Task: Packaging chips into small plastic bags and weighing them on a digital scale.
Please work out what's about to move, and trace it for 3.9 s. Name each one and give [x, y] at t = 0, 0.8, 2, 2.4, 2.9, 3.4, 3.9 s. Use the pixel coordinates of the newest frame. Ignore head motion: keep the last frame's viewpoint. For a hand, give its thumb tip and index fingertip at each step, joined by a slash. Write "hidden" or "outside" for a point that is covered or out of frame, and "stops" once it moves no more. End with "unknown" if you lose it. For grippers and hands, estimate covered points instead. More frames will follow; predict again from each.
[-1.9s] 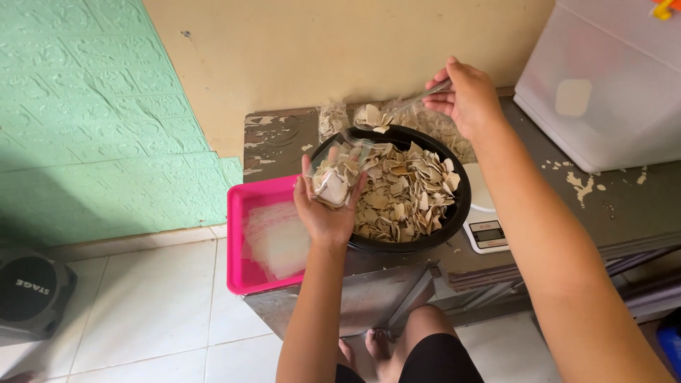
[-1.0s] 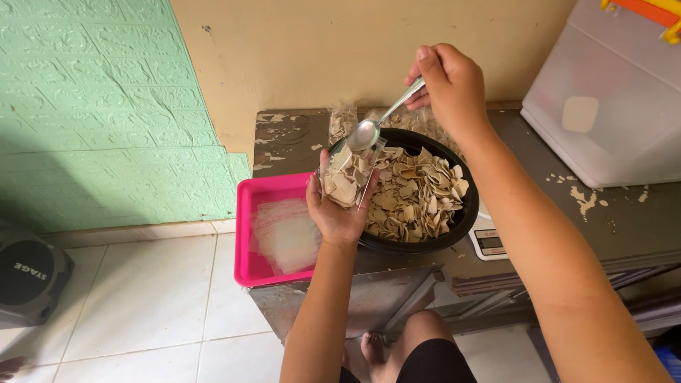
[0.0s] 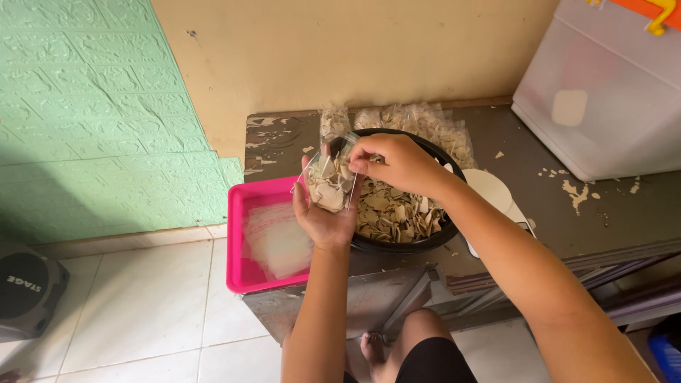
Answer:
metal spoon: hidden hidden [401, 210] [419, 146] [423, 125] [405, 148] [397, 153]
small clear plastic bag: [332, 179] [347, 155] [333, 171] [341, 168] [373, 176] [379, 177] [380, 180]
left hand: [296, 181]/[304, 155] [354, 171]/[337, 149] [334, 179]/[317, 156] [332, 172]/[335, 152] [362, 168]/[372, 161] [376, 169]/[375, 168] [373, 165]/[376, 165]
right hand: [351, 164]/[349, 164] [380, 148]/[378, 125] [350, 157]/[356, 153] [446, 75]/[423, 99] [515, 46]/[476, 63] [468, 80]/[443, 91] [452, 88]/[429, 98]

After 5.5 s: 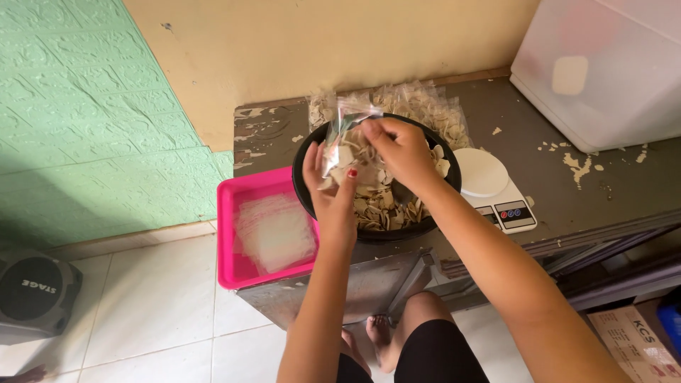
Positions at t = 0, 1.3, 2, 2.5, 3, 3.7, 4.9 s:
metal spoon: [401, 189] hidden [549, 177] [402, 175] [398, 186] [396, 188] [418, 158]
small clear plastic bag: [349, 144] [483, 168] stops
left hand: [352, 170]/[316, 150] [430, 303]/[408, 312] [344, 146]/[339, 166] [323, 148]/[318, 163] [343, 147]/[331, 153] [335, 146]/[336, 144] [333, 148]/[336, 145]
right hand: [363, 126]/[359, 131] [494, 149]/[495, 155] [532, 101]/[518, 113] [453, 114]/[438, 116] [444, 135]/[433, 136] [444, 137]/[432, 138] [469, 106]/[463, 110]

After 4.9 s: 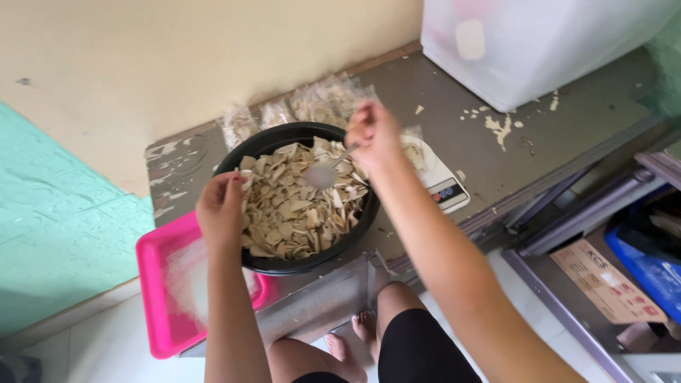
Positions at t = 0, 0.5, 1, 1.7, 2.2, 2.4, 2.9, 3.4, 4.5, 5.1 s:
metal spoon: [334, 164] [479, 158] [457, 176] [437, 102] hidden hidden hidden hidden hidden hidden
small clear plastic bag: [414, 153] [414, 153] [411, 154] [371, 80] [207, 109] [213, 133] [236, 130] [236, 135] [240, 129] [237, 135]
left hand: [234, 181]/[237, 176] [225, 184]/[235, 180] [220, 185]/[235, 186] [242, 193]/[257, 186] [239, 199]/[260, 192] [238, 199]/[259, 192] [236, 198]/[261, 190] [245, 197]/[264, 188] [238, 202]/[258, 191] [238, 205]/[256, 196]
right hand: [371, 99]/[364, 106] [442, 87]/[439, 104] [420, 130]/[426, 141] [383, 37]/[392, 48] [220, 73]/[224, 81] [226, 117]/[226, 117] [247, 111]/[255, 113] [243, 91]/[244, 99] [242, 119]/[250, 115] [242, 133]/[249, 134]

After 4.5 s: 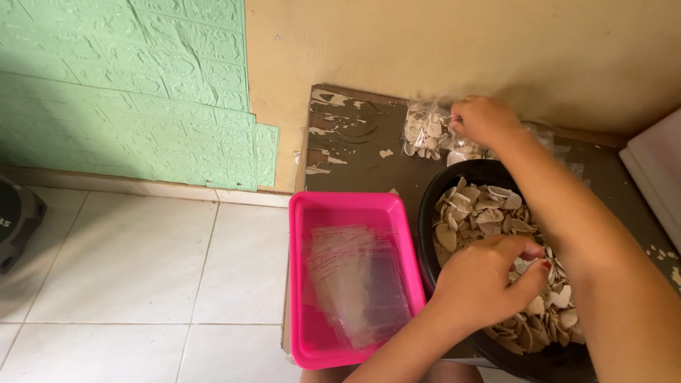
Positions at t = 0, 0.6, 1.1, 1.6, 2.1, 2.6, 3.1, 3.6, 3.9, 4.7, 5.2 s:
metal spoon: hidden hidden hidden hidden hidden [584, 209] [534, 235] [525, 240] [527, 241] [601, 215] [570, 246]
small clear plastic bag: hidden hidden hidden hidden hidden hidden [345, 250] [328, 224] [369, 219] [528, 282] [533, 279]
left hand: [539, 268]/[538, 255] [537, 271]/[535, 260] [539, 269]/[535, 257] [540, 267]/[536, 256] [543, 267]/[542, 252] [460, 233]/[466, 222] [356, 252]/[328, 228] [334, 248]/[321, 232] [377, 245]/[373, 227] [538, 273]/[521, 256] [554, 277]/[519, 254]
right hand: [452, 124]/[458, 124] [442, 138]/[448, 143] [428, 150]/[446, 137] [426, 154]/[437, 125] [538, 58]/[525, 64] outside/[663, 197] [623, 210]/[584, 219] [613, 211]/[577, 219] [617, 214]/[580, 221] outside/[660, 215] outside/[637, 227]

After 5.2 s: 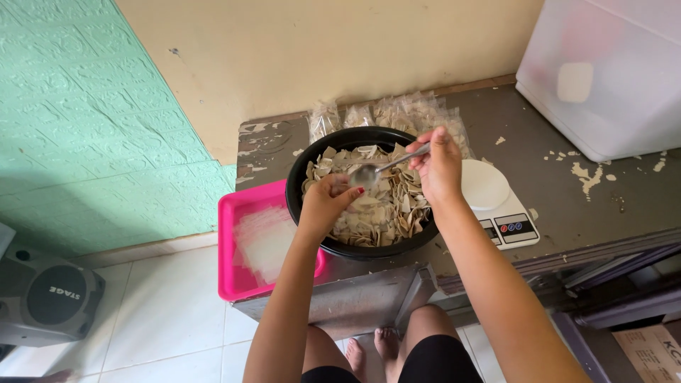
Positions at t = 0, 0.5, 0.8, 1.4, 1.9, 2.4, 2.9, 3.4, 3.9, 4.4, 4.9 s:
metal spoon: [385, 167] [378, 160] [366, 165] [362, 172] [365, 173] [362, 168] [368, 176] [399, 135] [379, 136] [369, 137] [365, 146]
small clear plastic bag: [360, 197] [353, 168] [340, 165] [344, 178] [350, 178] [351, 181] [349, 182] [327, 176] [317, 181] [308, 177] [307, 175]
left hand: [362, 189]/[352, 184] [329, 170]/[334, 160] [320, 167]/[321, 153] [316, 174]/[326, 156] [325, 172]/[331, 158] [323, 170]/[331, 153] [320, 172]/[334, 158] [291, 177]/[300, 162] [280, 189]/[287, 170] [269, 195]/[277, 177] [269, 194]/[276, 176]
right hand: [447, 127]/[424, 137] [442, 129]/[415, 143] [430, 129]/[397, 143] [415, 134]/[390, 152] [416, 134]/[394, 152] [416, 135]/[393, 150] [424, 133]/[398, 151] [462, 129]/[438, 134] [420, 99]/[404, 113] [387, 127]/[383, 129] [383, 128]/[376, 138]

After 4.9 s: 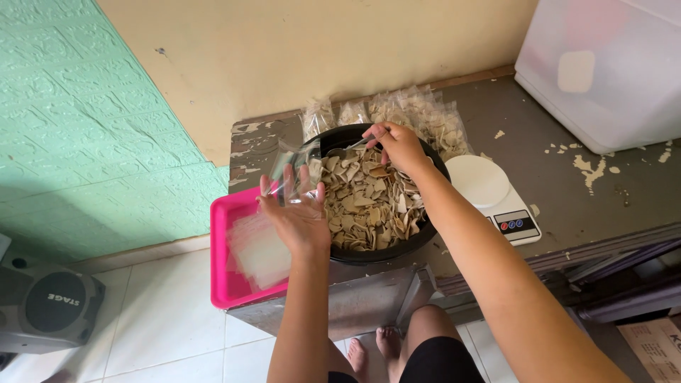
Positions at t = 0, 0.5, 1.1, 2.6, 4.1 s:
metal spoon: [356, 144] [354, 138] [343, 156] [348, 164] [376, 103]
small clear plastic bag: [296, 176] [295, 175] [295, 175] [295, 175] [310, 177]
left hand: [256, 198]/[263, 178] [255, 198]/[264, 177] [253, 199]/[263, 178] [254, 199]/[264, 178] [265, 189]/[279, 169]
right hand: [375, 125]/[368, 135] [384, 119]/[374, 125] [368, 131]/[360, 145] [366, 138]/[360, 152] [420, 61]/[403, 79]

